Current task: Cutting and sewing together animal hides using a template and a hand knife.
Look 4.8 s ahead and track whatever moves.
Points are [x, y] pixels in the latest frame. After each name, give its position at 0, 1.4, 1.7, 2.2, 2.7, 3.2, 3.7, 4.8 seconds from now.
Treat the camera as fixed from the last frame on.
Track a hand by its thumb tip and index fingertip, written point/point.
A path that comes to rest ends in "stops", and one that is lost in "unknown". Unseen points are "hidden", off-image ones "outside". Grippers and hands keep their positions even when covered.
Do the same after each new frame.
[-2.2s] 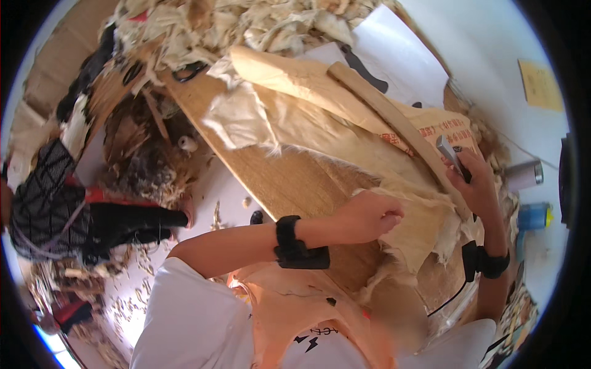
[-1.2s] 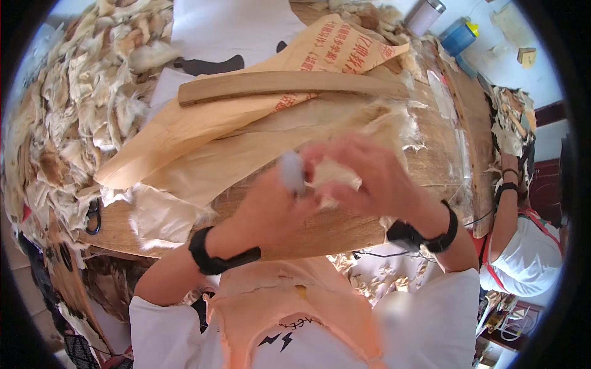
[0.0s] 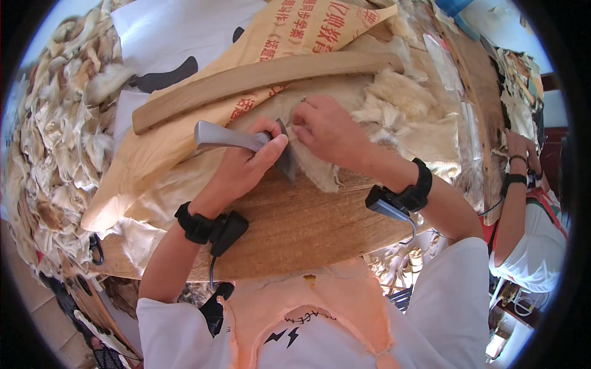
metal hand knife with curved blade: [249, 141] [201, 167] [123, 270] [106, 282] [121, 277] [128, 278] [131, 281] [133, 249]
small fur trimming: [319, 173] [350, 236] stops
left hand: [284, 140]/[279, 142] [212, 136]/[223, 139] [115, 231]/[139, 221] [137, 256]/[147, 258] [154, 268]/[164, 255] [167, 282]/[170, 255] [165, 293]/[167, 260] [175, 262]/[181, 234]
right hand: [299, 128]/[300, 122] [346, 176]/[330, 161] [306, 149]/[293, 130] [203, 264]/[196, 261] [195, 270]/[189, 263] [193, 268]/[190, 263] [191, 263]/[184, 261] [201, 275]/[194, 260]

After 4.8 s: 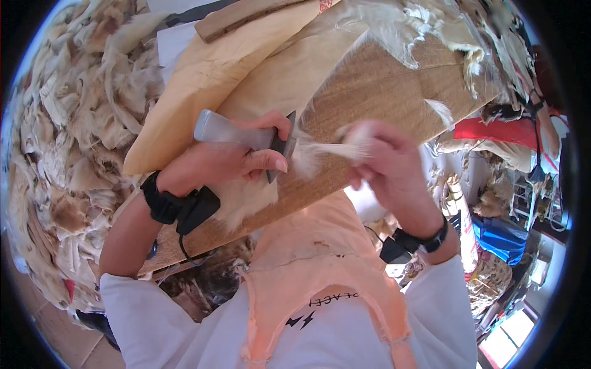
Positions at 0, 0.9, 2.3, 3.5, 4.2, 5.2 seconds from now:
metal hand knife with curved blade: [248, 136] [396, 128] [445, 40] [468, 47] stops
large cream hide piece: [452, 32] [452, 32] [398, 58] [363, 84] [367, 87] [344, 125]
left hand: [293, 168]/[283, 141] [369, 134]/[356, 137] [308, 123]/[300, 118] [353, 160]/[313, 121] [352, 160]/[314, 123] [238, 222]/[232, 216]
right hand: [355, 147]/[335, 138] [431, 105]/[432, 85] [423, 54]/[428, 47] [364, 7]/[367, 14] [380, 11]/[384, 15] [391, 0]/outside

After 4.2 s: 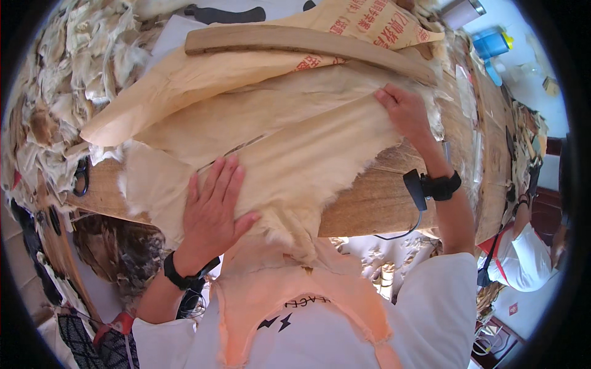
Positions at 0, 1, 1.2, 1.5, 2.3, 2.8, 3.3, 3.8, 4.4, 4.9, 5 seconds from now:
large cream hide piece: [300, 161] [253, 187] [260, 184] [267, 187] [288, 177] [250, 193] [289, 183] [290, 172] [279, 175] [274, 181] [269, 189]
left hand: [254, 215]/[237, 168] [143, 211]/[141, 204] [162, 214]/[158, 210] [160, 218]/[157, 216] [167, 211]/[166, 213] [166, 203]/[163, 200] [256, 149]/[251, 142] [252, 136]/[244, 137] [228, 149]/[220, 151] [277, 224]/[241, 173] [275, 221]/[238, 172]
right hand: [377, 92]/[381, 97] [399, 86]/[397, 82] [395, 89]/[392, 85] [388, 93]/[388, 98] [390, 95]/[394, 99] [370, 125]/[370, 108] [319, 168]/[320, 126] [315, 169]/[321, 127] [316, 167]/[320, 124] [321, 166]/[325, 123] unknown

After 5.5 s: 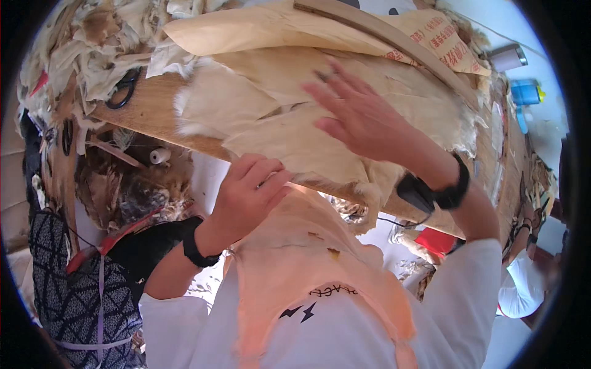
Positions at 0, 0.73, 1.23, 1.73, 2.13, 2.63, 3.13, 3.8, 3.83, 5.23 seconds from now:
large cream hide piece: [328, 152] [332, 162] [321, 163] [321, 161] [322, 160] [325, 157] [332, 144] [384, 136] [389, 135] [357, 123]
left hand: [283, 189]/[285, 175] [296, 184]/[298, 179] [261, 189]/[269, 176] [264, 183]/[271, 169] [267, 186]/[272, 179] [231, 193]/[228, 189] [240, 146]/[236, 128] [259, 134]/[261, 119] [271, 135]/[275, 117] outside
right hand: [321, 121]/[311, 84] [265, 122]/[252, 85] [267, 120]/[253, 82] [266, 124]/[254, 84] [267, 125]/[255, 86] [270, 122]/[258, 84] [354, 164]/[344, 131] [359, 158]/[356, 122] [366, 155]/[364, 120] [460, 179]/[468, 173]

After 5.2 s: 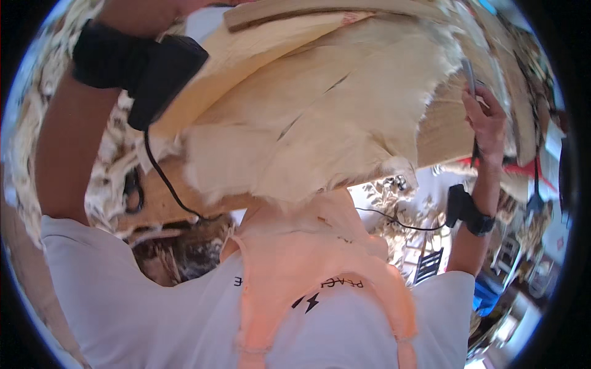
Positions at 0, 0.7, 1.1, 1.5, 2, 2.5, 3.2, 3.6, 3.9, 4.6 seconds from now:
metal hand knife with curved blade: [473, 92] [406, 68] [396, 74] [389, 71] [387, 67] [386, 68] [433, 60] [422, 37] [415, 40] [420, 48]
large cream hide piece: [351, 134] [351, 134] [351, 134] [351, 134] [351, 134] [351, 134] [351, 134] [391, 88] [385, 89] [382, 101]
left hand: outside [352, 51]/[348, 55] [351, 60]/[348, 60] [350, 58]/[349, 59] [348, 56]/[349, 56] [343, 57]/[342, 56] [313, 109]/[326, 115] [360, 126]/[355, 79] [358, 136]/[355, 85] [358, 146]/[360, 93]
right hand: [463, 96]/[467, 85] [396, 50]/[389, 45] [377, 63]/[374, 60] [363, 66]/[372, 62] [369, 60]/[368, 59] [367, 60]/[365, 56] [429, 55]/[432, 54] [420, 38]/[422, 37] [412, 43]/[417, 39] [418, 52]/[423, 48]

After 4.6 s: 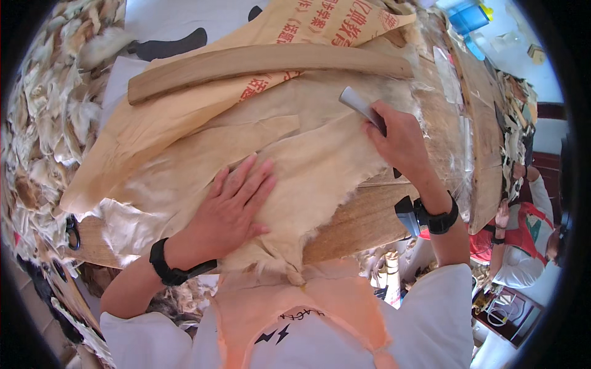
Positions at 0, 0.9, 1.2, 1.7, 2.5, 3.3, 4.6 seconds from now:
metal hand knife with curved blade: [371, 117] [321, 47] [331, 40] [463, 51] [322, 165] [320, 166] [366, 100]
large cream hide piece: [300, 184] [270, 189] stops
brown and white paper template with red print: [212, 101] [164, 114] [171, 103] [182, 154] [232, 137] [224, 137] [237, 81]
long wooden slat: [270, 58] [253, 49] [261, 28] outside [272, 158] [272, 157] [306, 59]
left hand: [262, 231]/[270, 178] [65, 171]/[75, 168] [71, 175]/[69, 153] [142, 261]/[143, 244] [249, 280]/[241, 243] [188, 249]/[189, 232] [278, 189]/[276, 151]
right hand: [364, 126]/[373, 119] [315, 57]/[306, 31] [326, 56]/[308, 27] [452, 55]/[459, 25] [325, 172]/[296, 156] [326, 171]/[300, 154] [356, 110]/[362, 95]

